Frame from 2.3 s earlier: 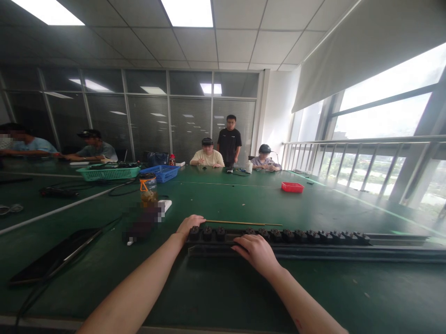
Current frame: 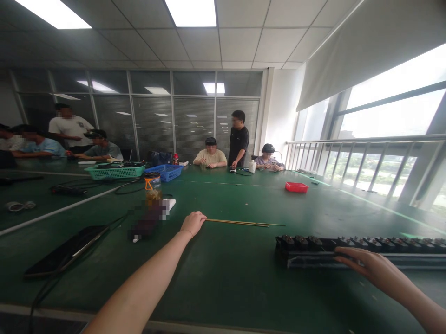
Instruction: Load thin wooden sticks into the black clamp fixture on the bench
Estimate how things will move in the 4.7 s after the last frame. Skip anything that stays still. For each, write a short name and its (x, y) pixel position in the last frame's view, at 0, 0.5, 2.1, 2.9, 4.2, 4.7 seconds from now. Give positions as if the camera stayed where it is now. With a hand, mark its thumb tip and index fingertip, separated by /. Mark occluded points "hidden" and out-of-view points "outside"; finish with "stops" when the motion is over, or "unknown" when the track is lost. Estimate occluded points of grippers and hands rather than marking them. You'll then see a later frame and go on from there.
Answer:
bunch of thin wooden sticks: (242, 223) (241, 223) (243, 225) (268, 205) (344, 240) (344, 240)
right hand: (339, 260)/(332, 252) (345, 261)/(338, 254) (217, 231)/(218, 224) (257, 210)/(246, 204) (345, 253)/(321, 237) (343, 254)/(319, 234)

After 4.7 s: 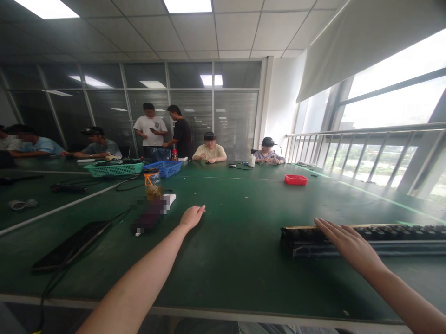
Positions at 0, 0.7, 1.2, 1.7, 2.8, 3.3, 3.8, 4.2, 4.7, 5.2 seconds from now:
long black clamp fixture: (380, 242) (380, 242) (380, 242) (380, 242) (380, 242) (380, 242) (380, 242) (348, 238) (347, 238) (332, 236)
bunch of thin wooden sticks: (341, 225) (343, 225) (331, 223) stops
left hand: (205, 206)/(205, 213) (205, 206)/(205, 214) (205, 205)/(205, 213) (205, 205)/(204, 213) (204, 205)/(204, 213) (204, 205)/(204, 213) (202, 206)/(202, 214) (195, 206)/(196, 214) (196, 206)/(196, 214) (200, 206)/(200, 214)
right hand: (340, 240)/(317, 221) (330, 237)/(315, 220) (290, 230)/(286, 215) (281, 225)/(277, 217) (284, 224)/(278, 212) (284, 224)/(277, 211) (283, 223)/(279, 210) (312, 246)/(312, 238) (314, 247)/(317, 243) (271, 239)/(278, 239)

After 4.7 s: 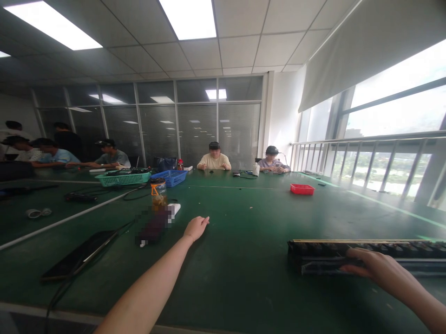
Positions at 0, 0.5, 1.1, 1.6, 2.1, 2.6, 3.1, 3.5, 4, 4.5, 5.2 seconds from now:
long black clamp fixture: (385, 257) (368, 255) (348, 251) (345, 251) (342, 248) stops
thin wooden stick: hidden hidden hidden hidden hidden (284, 222) (260, 218) (260, 219) (264, 219) stops
thin wooden stick: hidden hidden hidden hidden hidden hidden hidden hidden (286, 228) (285, 229) (268, 212)
left hand: (210, 217)/(209, 225) (214, 217)/(213, 225) (219, 217)/(219, 224) (237, 220)/(235, 220) (241, 228)/(238, 229) (238, 215)/(240, 216) (223, 217)/(227, 221) (222, 219)/(226, 221) (243, 228)/(239, 228) (243, 230)/(238, 229) (235, 211)/(233, 212)
right hand: (344, 266)/(346, 261) (295, 256)/(302, 256) (265, 255)/(273, 251) (266, 252)/(270, 250) stops

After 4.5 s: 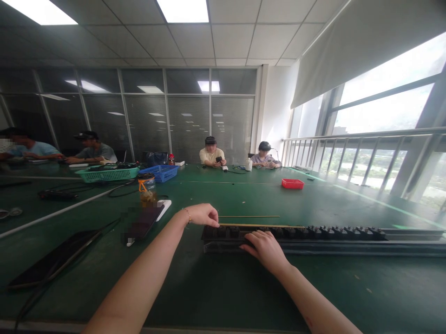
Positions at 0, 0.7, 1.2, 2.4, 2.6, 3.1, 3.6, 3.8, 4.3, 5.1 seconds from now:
thin wooden stick: (255, 225) (241, 208) (228, 217) (231, 222) stops
thin wooden stick: hidden (254, 225) (254, 225) (254, 225) (254, 225) (254, 225) (255, 225) (255, 225) (260, 221) (238, 217)
left hand: (219, 227)/(215, 226) (213, 208)/(212, 209) (200, 217)/(202, 220) (198, 218)/(202, 221) (198, 219)/(201, 221) (205, 206)/(205, 208) (218, 227)/(219, 225) (217, 226)/(218, 226) (218, 216)/(219, 218) (205, 215)/(206, 219)

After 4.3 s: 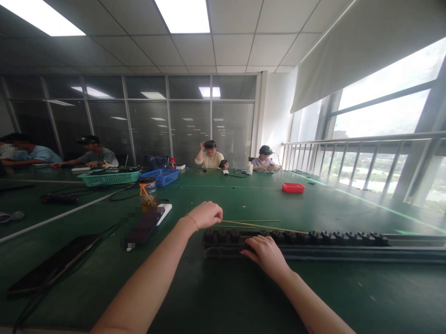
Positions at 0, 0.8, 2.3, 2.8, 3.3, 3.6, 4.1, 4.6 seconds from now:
thin wooden stick: (261, 226) (239, 221) hidden hidden hidden hidden hidden hidden
left hand: (219, 221)/(220, 223) (206, 220)/(207, 223) (213, 221)/(214, 223) (206, 222)/(207, 221) (202, 222)/(201, 218) (194, 197)/(186, 189) (201, 217)/(203, 213) (206, 225)/(201, 219)

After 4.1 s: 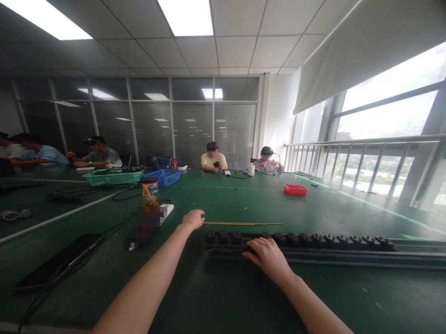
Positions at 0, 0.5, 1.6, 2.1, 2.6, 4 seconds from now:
long black clamp fixture: (314, 249) (314, 249) (314, 249) (314, 249) (314, 249) (365, 254)
left hand: (204, 218)/(205, 214) (209, 226)/(203, 220) (205, 225)/(205, 227) (203, 224)/(205, 228) stops
right hand: (245, 252)/(248, 250) (245, 253)/(249, 251) (245, 253)/(248, 251) (245, 252)/(248, 249) (244, 252)/(249, 251) (330, 257)/(327, 253)

